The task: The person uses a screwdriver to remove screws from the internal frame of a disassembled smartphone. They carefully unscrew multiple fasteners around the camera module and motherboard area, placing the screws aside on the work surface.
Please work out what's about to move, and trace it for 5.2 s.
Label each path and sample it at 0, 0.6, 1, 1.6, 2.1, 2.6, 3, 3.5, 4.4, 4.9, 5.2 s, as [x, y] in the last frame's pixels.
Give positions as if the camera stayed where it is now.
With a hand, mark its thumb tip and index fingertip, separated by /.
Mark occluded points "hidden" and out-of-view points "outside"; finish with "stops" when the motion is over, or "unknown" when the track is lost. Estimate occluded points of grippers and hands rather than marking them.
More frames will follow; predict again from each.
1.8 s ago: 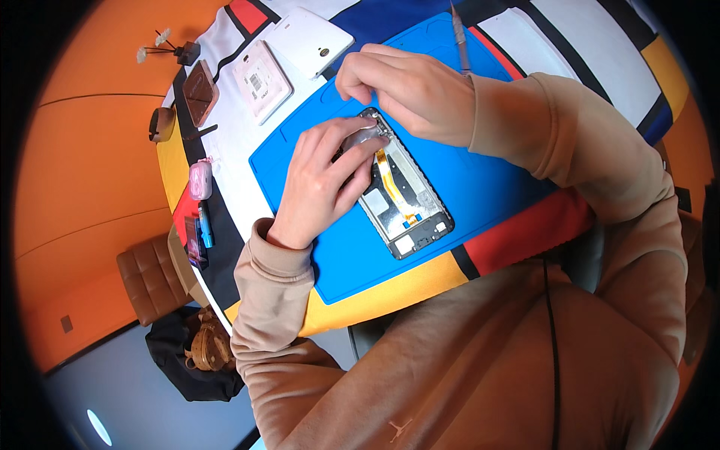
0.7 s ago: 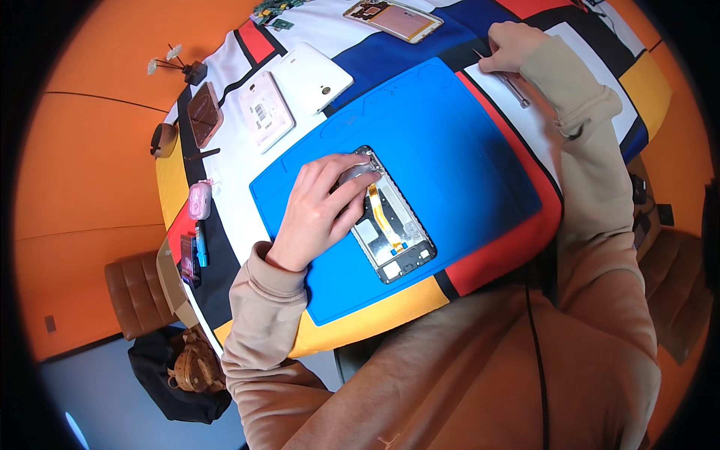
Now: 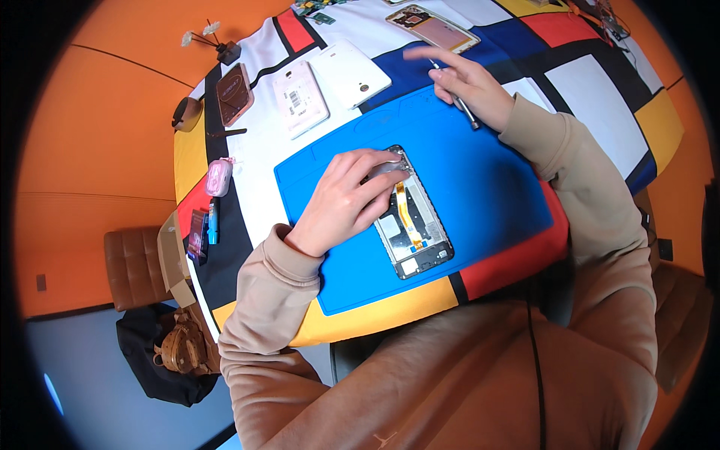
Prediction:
silver precision screwdriver: [453, 94] [472, 64] [457, 76] [469, 79] [440, 114] [432, 145] [431, 146] [431, 145] [418, 123] [419, 134] [416, 137]
left hand: [385, 190]/[403, 177] [383, 190]/[402, 177] [384, 193]/[403, 177] [385, 192]/[402, 176] [380, 174]/[381, 156] [387, 183]/[385, 168] [387, 184]/[382, 171] [389, 183]/[385, 168] [387, 176]/[391, 151] stops
right hand: [427, 70]/[409, 63] [441, 59]/[420, 74] [429, 66]/[430, 77] [435, 85]/[446, 84] [423, 125]/[418, 121] [420, 161]/[407, 151] [420, 163]/[404, 155] [420, 161]/[408, 154] [382, 139]/[386, 145] [384, 158]/[386, 157] [382, 160]/[384, 157]

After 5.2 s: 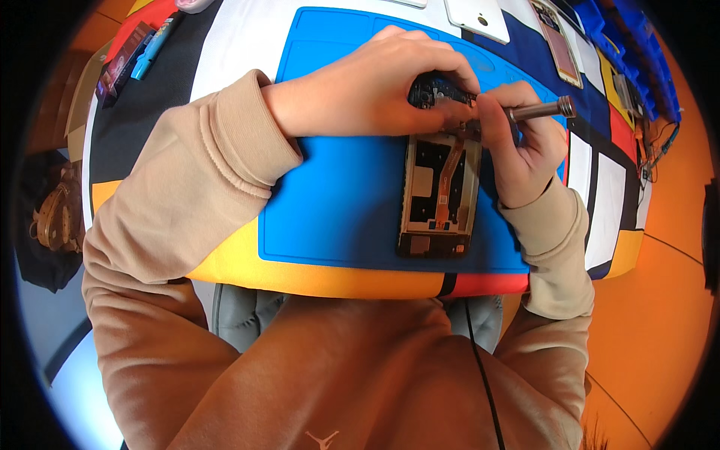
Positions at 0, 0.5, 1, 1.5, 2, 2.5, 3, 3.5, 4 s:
silver precision screwdriver: [518, 115] [512, 115] [505, 110] [510, 108] [508, 97] [501, 98] [499, 101] [505, 94] [504, 105]
left hand: [444, 119]/[476, 99] [436, 115]/[469, 93] [440, 114]/[472, 97] [439, 113]/[470, 98] [431, 111]/[466, 92] [442, 116]/[467, 91] [443, 115]/[467, 90] [437, 114]/[460, 90] [434, 115]/[454, 87]
right hand: [470, 104]/[473, 103] [459, 104]/[472, 79] [483, 108]/[526, 61] [485, 93]/[520, 70] [479, 89]/[511, 86] [483, 86]/[507, 92] [484, 84]/[512, 95] [483, 86]/[508, 90] [479, 94]/[502, 96]

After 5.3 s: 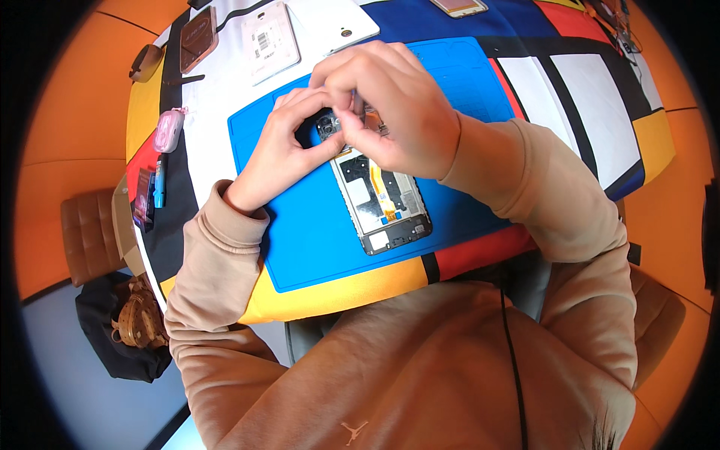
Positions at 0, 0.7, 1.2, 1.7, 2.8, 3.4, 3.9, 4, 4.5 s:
silver precision screwdriver: [357, 105] hidden hidden [358, 95] [438, 21] [386, 59] [380, 65] stops
left hand: [342, 147]/[343, 109] [342, 147]/[343, 112] [338, 145]/[342, 110] [346, 143]/[347, 112] [348, 137]/[356, 114] [317, 99]/[327, 88] [346, 122]/[339, 111] stops
right hand: [348, 111]/[337, 111] [346, 119]/[340, 120] [343, 131]/[329, 118] [337, 110]/[331, 82] [429, 5]/outside [374, 58]/[384, 20] [375, 67]/[381, 27] stops

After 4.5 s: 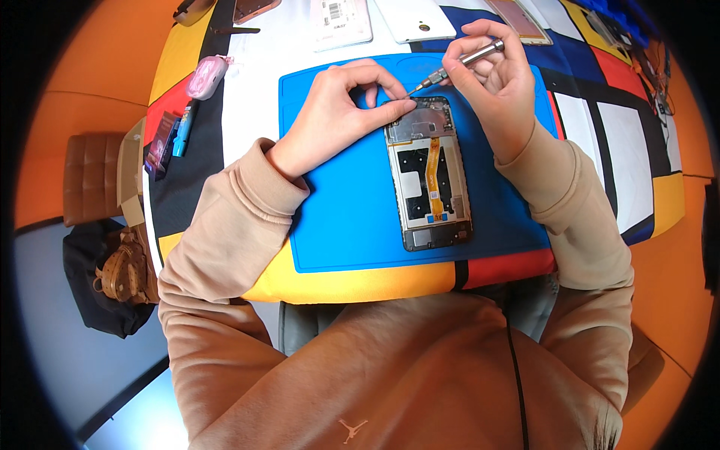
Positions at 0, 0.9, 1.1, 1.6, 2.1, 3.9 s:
silver precision screwdriver: [454, 69] [455, 69] [454, 73] [449, 78] [445, 83] hidden
left hand: [408, 110]/[403, 103] [407, 108]/[407, 99] [401, 97]/[409, 86] [396, 102]/[404, 91] [398, 101]/[406, 93] [390, 105]/[392, 88]
right hand: [449, 68]/[462, 31] [448, 72]/[461, 34] [446, 74]/[460, 35] [439, 81]/[450, 40] [435, 88]/[441, 49] [391, 84]/[390, 73]

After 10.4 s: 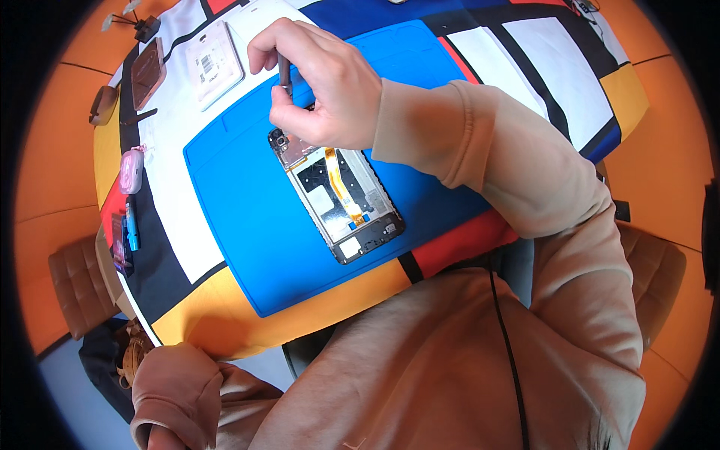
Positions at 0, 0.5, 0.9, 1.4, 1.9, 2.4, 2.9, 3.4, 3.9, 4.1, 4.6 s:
silver precision screwdriver: [285, 77] [282, 82] [280, 87] [288, 80] outside [354, 13] [332, 55] [315, 69] [314, 67] [313, 68] [335, 34]
right hand: [277, 88]/[256, 69] [270, 88]/[252, 73] [273, 103]/[251, 74] [278, 100]/[259, 60] outside [335, 7]/outside [314, 46]/[319, 7] [299, 73]/[296, 29] [301, 69]/[296, 27] [300, 69]/[296, 32] [316, 32]/outside

